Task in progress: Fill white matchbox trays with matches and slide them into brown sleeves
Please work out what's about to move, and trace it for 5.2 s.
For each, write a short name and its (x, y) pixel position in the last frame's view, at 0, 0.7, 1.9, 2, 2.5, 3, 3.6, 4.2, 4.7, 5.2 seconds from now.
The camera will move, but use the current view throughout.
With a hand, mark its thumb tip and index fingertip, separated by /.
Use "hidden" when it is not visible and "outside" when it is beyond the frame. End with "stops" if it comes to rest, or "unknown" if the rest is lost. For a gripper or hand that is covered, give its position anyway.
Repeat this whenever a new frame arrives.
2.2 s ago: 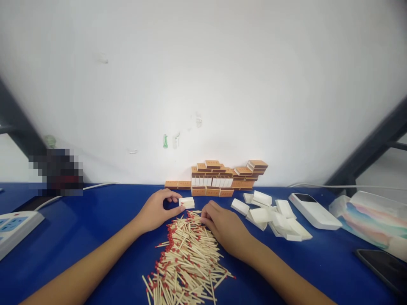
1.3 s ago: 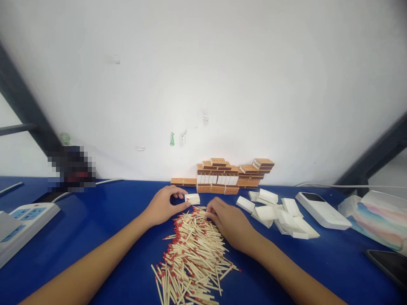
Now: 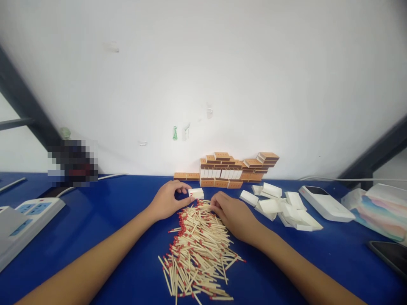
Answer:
small bunch of red-tipped matches: hidden hidden hidden hidden hidden hidden (206, 201) (207, 201) (209, 200) (211, 188)
right hand: (212, 203)/(214, 206) (211, 188)/(214, 192) (220, 211)/(225, 213) (223, 211)/(226, 214) (204, 187)/(205, 189) (210, 199)/(214, 200) (209, 200)/(214, 201) (212, 200)/(215, 204) (215, 198)/(219, 202) (218, 188)/(219, 191)

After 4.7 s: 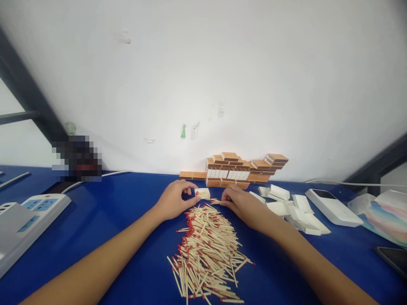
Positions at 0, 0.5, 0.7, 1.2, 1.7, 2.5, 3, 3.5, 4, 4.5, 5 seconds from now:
small bunch of red-tipped matches: (216, 202) (218, 190) (216, 187) (211, 198) (210, 197) hidden hidden hidden hidden hidden hidden
left hand: (200, 198)/(198, 191) (203, 201)/(202, 193) (205, 199)/(204, 189) (207, 204)/(206, 190) stops
right hand: (222, 200)/(226, 204) (225, 190)/(227, 193) (223, 189)/(225, 192) (215, 196)/(218, 198) (214, 201)/(214, 200) (211, 195)/(211, 199) (212, 196)/(212, 200) (212, 194)/(213, 198) (211, 197)/(215, 202) stops

